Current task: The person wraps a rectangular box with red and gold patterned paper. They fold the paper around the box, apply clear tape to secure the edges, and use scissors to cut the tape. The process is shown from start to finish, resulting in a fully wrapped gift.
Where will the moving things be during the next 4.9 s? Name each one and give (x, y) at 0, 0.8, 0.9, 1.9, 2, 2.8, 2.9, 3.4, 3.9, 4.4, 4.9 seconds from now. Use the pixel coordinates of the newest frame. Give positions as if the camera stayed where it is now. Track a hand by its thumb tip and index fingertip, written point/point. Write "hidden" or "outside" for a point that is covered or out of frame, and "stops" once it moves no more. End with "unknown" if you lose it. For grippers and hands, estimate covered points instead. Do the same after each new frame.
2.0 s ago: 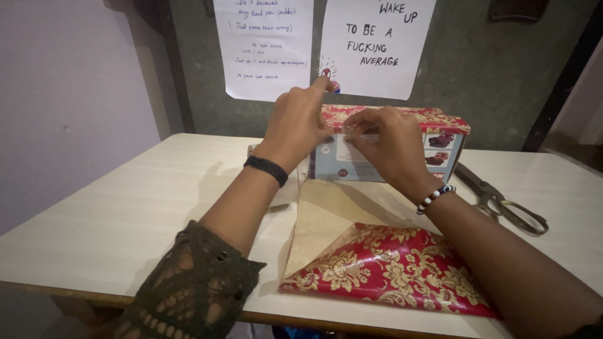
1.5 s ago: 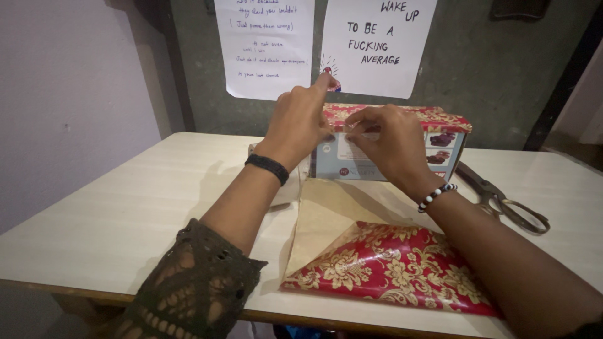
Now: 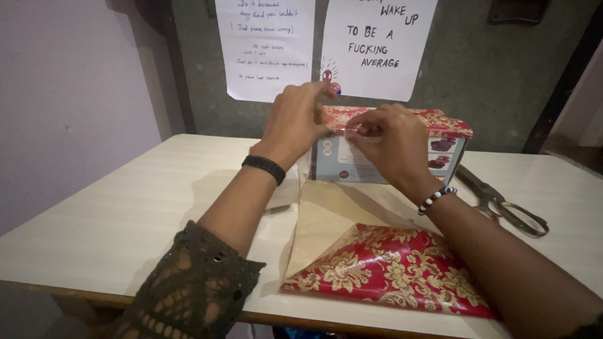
left hand: (328, 132)/(332, 99) (330, 126)/(331, 119) (330, 126)/(331, 119) (331, 124)/(331, 118) (330, 124)/(331, 118) (325, 114)/(332, 106) (323, 115)/(331, 113) (321, 121)/(328, 120) (325, 123)/(329, 125) (323, 123)/(324, 123) (320, 143)/(324, 131)
right hand: (351, 136)/(353, 127) (353, 128)/(359, 123) (353, 128)/(360, 123) (352, 126)/(361, 122) (351, 126)/(360, 122) (352, 126)/(359, 112) (353, 126)/(359, 114) (363, 121)/(358, 114) (358, 138)/(349, 126) (357, 146)/(348, 127) (349, 149)/(350, 127)

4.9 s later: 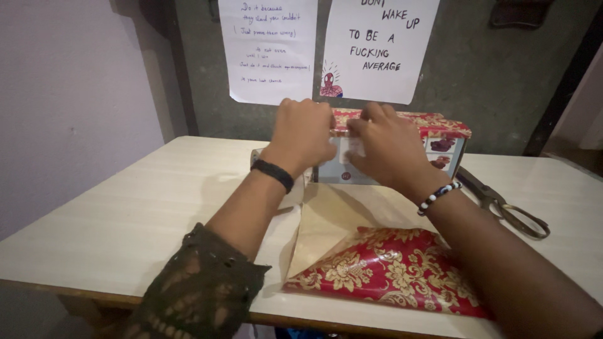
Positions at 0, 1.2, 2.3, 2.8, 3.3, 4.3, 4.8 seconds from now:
roll of clear tape: (283, 181) (283, 181) (283, 181) (283, 181) (272, 177) (339, 99) (345, 103)
left hand: (324, 146)/(328, 134) (338, 146)/(334, 126) (344, 149)/(331, 129) (332, 79)/(323, 87) (304, 57)/(313, 84) (285, 60)/(293, 73) (307, 80)/(306, 74)
right hand: (352, 152)/(354, 130) (357, 151)/(354, 130) (375, 168)/(364, 121) (320, 161)/(328, 117) (303, 190)/(305, 135) (352, 126)/(340, 109) (370, 118)/(355, 102)

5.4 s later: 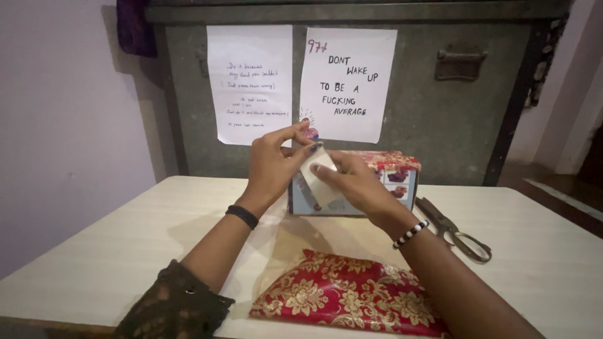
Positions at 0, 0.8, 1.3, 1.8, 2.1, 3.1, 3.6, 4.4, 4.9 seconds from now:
roll of clear tape: (318, 177) (315, 168) (348, 173) (364, 188) (355, 198) (355, 205) (350, 209) (345, 213) (338, 210)
large metal scissors: (447, 227) (447, 227) (447, 227) (447, 227) (447, 227) (447, 227) (447, 227) (453, 236) (464, 233)
left hand: (313, 145)/(311, 141) (296, 140)/(294, 148) (313, 147)/(311, 149) (315, 156)/(318, 156) (311, 162)/(315, 163) (308, 154)/(309, 157) (322, 159)/(322, 162) (331, 152)/(329, 152) (327, 150)/(327, 150)
right hand: (315, 169)/(310, 164) (314, 173)/(314, 170) (350, 153)/(347, 157) (361, 175)/(368, 178) (354, 171)/(353, 186) (362, 188)/(363, 201) (373, 222)/(362, 212) (457, 255)/(484, 254) (462, 242)/(492, 247)

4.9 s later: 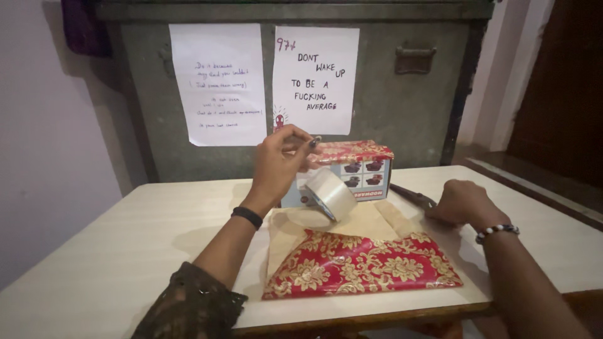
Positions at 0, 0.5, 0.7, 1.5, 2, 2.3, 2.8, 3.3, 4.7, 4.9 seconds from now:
roll of clear tape: (328, 195) (332, 194) (333, 198) (321, 204) (314, 206) stops
large metal scissors: (429, 204) (432, 158) (410, 170) (396, 187) (393, 187) (387, 187) stops
left hand: (312, 142)/(312, 142) (319, 143)/(318, 144) (321, 144)/(319, 145) (314, 139)/(312, 139) (330, 148)/(322, 146) (332, 153)/(330, 148) (339, 156)/(335, 151) (338, 157)/(334, 152) (334, 154)/(333, 149) (334, 153)/(335, 150)
right hand: (427, 212)/(450, 213) (420, 187)/(441, 188) (400, 201)/(432, 194) (389, 221)/(415, 207) (389, 219)/(415, 205) (385, 219)/(408, 202) (383, 220)/(419, 210) (382, 219)/(413, 209) (384, 221)/(412, 206) (384, 221)/(411, 204)

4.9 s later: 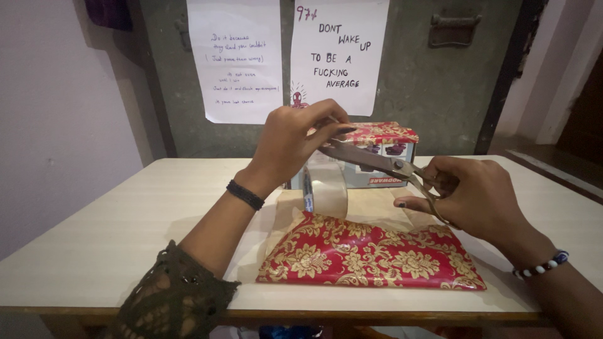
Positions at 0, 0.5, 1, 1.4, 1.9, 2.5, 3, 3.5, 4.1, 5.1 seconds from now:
roll of clear tape: (325, 190) (325, 190) (328, 192) (328, 193) (334, 196) (346, 194) (346, 195) (347, 195) (346, 194) (338, 187)
large metal scissors: (399, 168) (402, 166) (414, 161) (414, 160) (415, 165) (416, 160) (477, 157) (480, 189) (470, 199) (458, 203)
piece of clear tape: hidden hidden hidden (333, 134) (314, 119) (334, 143) (338, 137) (338, 136) (340, 138) (356, 147)
left hand: (344, 126)/(345, 122) (348, 129)/(349, 126) (344, 123)/(345, 120) (339, 115)/(342, 115) (322, 99)/(319, 97) (345, 166)/(338, 120) (346, 174)/(340, 124) (351, 179)/(347, 123) (350, 175)/(348, 128) (350, 188)/(355, 136)
right hand: (398, 207)/(432, 191) (397, 206)/(427, 185) (398, 206)/(434, 189) (399, 207)/(434, 187) (404, 205)/(439, 199) (410, 200)/(447, 193) (460, 188)/(495, 186) (481, 213)/(518, 203) (486, 218)/(501, 220) (419, 193)/(412, 183)

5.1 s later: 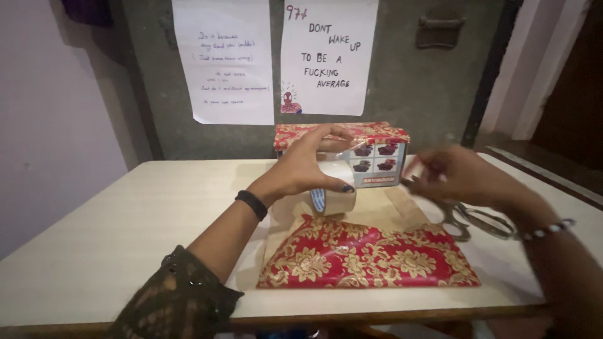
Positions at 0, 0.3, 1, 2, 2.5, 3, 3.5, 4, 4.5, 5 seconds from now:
roll of clear tape: (334, 188) (333, 188) (332, 189) (327, 186) (328, 183) (312, 176) (298, 184) (289, 192) (223, 145) (220, 173)
piece of clear tape: (351, 148) (353, 142) (352, 154) (353, 154) (360, 149) (360, 153) (349, 167) (349, 172) (353, 166) (360, 165)
left hand: (346, 189)/(350, 137) (348, 187)/(348, 138) (351, 178)/(352, 140) (350, 193)/(345, 134) (332, 205)/(325, 140) (309, 193)/(307, 120) (292, 195)/(303, 128) (279, 192)/(301, 129) (233, 143)/(206, 105) (229, 182)/(217, 137)
right hand: (414, 192)/(407, 182) (367, 132)/(362, 131) (365, 152)/(363, 146) (368, 148)/(368, 139) (369, 147)/(372, 141) (370, 151)/(372, 145) (356, 163)/(356, 163) (354, 164)/(354, 165) (358, 164)/(359, 164) (366, 165)/(367, 166)

